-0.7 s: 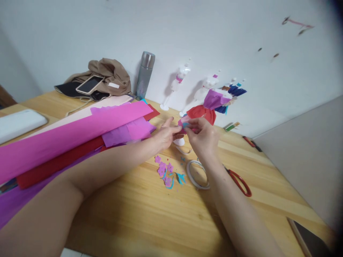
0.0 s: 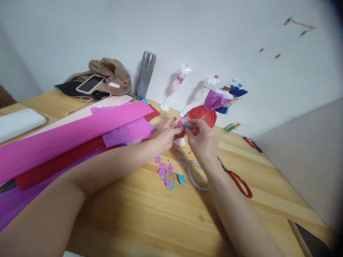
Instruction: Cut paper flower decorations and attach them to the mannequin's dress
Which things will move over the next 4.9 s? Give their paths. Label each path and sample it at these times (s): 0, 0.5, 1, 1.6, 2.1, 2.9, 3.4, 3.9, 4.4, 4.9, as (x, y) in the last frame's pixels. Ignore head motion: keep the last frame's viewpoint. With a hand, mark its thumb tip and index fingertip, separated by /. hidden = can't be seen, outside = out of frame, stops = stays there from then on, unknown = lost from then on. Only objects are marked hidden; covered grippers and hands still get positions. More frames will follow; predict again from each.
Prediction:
right hand: (188, 128)/(185, 122) (192, 126)/(189, 122) (194, 140)/(186, 139) (200, 136)/(197, 134) (211, 135)/(205, 131) (206, 140)/(198, 142) (199, 139)/(191, 140) (199, 134)/(194, 134) (196, 134)/(188, 131) (198, 134)/(192, 131)

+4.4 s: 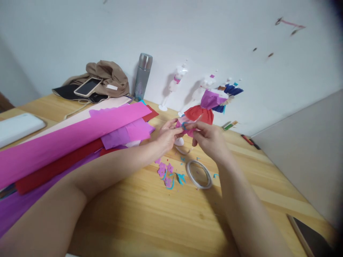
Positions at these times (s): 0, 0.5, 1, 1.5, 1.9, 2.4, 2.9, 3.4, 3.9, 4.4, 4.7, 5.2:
left hand: (183, 128)/(182, 118) (182, 126)/(182, 125) (183, 130)/(184, 128) (187, 136)/(177, 117) (189, 138)/(185, 117) (186, 137)/(184, 140) (207, 133)/(200, 131) (208, 130)/(204, 129) (204, 130)/(203, 131) (202, 131)/(204, 130) (201, 131)/(206, 131) (202, 134)/(204, 132)
right hand: (194, 133)/(186, 131) (196, 133)/(190, 131) (192, 134)/(184, 130) (189, 137)/(185, 135) (192, 138)/(194, 142) (215, 130)/(222, 137) (215, 133)/(217, 137) (216, 134)/(215, 135) (217, 137)/(214, 136) (212, 135)/(212, 136) (210, 133)/(215, 137) (208, 131)/(212, 136)

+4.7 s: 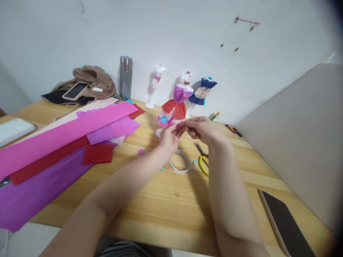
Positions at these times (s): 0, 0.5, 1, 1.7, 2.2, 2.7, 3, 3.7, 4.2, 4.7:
left hand: (177, 123)/(178, 123) (178, 125)/(178, 123) (182, 126)/(179, 125) (177, 124)/(176, 123) (177, 123)/(177, 123) (176, 124)/(177, 123) (176, 122)/(177, 123) (174, 123)/(178, 123) (164, 132)/(163, 137) (154, 131)/(153, 139)
right hand: (181, 124)/(184, 127) (179, 122)/(183, 126) (178, 122)/(182, 126) (178, 122)/(181, 130) (181, 127)/(182, 130) (180, 128)/(178, 130) (181, 130)/(177, 130) (182, 132)/(178, 133) (173, 147)/(172, 151) (165, 152)/(163, 158)

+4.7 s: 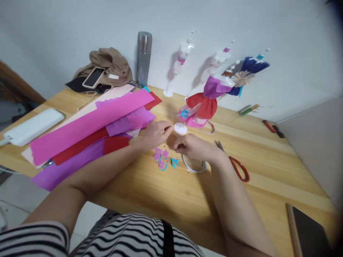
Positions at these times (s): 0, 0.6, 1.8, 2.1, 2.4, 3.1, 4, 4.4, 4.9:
blue paper flower: (175, 163) (173, 163) (188, 130) (190, 132) (191, 135) (185, 128) (173, 156) (172, 156) (172, 147)
left hand: (170, 128)/(168, 135) (163, 120)/(162, 124) (184, 129)/(181, 137) (186, 131)/(184, 139) (189, 130)/(188, 133) (189, 128)/(184, 126) (171, 122)/(174, 122) (174, 136)/(175, 137) (177, 137)/(175, 141)
right hand: (180, 150)/(177, 156) (174, 160)/(177, 162) (185, 142)/(185, 134) (185, 135)/(190, 136) (191, 138)/(195, 141) (189, 135)/(196, 132) (185, 135)/(187, 138) (179, 163)/(177, 160) (174, 149)/(178, 155)

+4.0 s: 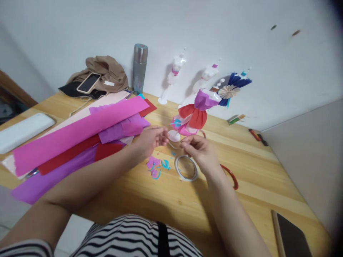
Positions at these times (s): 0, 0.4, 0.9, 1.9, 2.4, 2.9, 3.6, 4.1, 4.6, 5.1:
blue paper flower: (166, 165) (165, 165) (165, 157) (170, 145) (174, 141) (174, 141) (192, 132) stops
left hand: (165, 131)/(167, 131) (168, 144)/(168, 146) (170, 145)/(168, 150) (170, 150)/(169, 151) (175, 143)/(172, 147) (173, 145)/(173, 145) (179, 136)/(178, 134) (180, 134)/(176, 132) (184, 134)/(181, 133) (191, 134)/(185, 131)
right hand: (178, 144)/(180, 147) (171, 172)/(170, 169) (167, 158)/(171, 163) (171, 147)/(176, 150) (175, 141)/(178, 144) (172, 144)/(177, 148) (191, 135)/(194, 138) stops

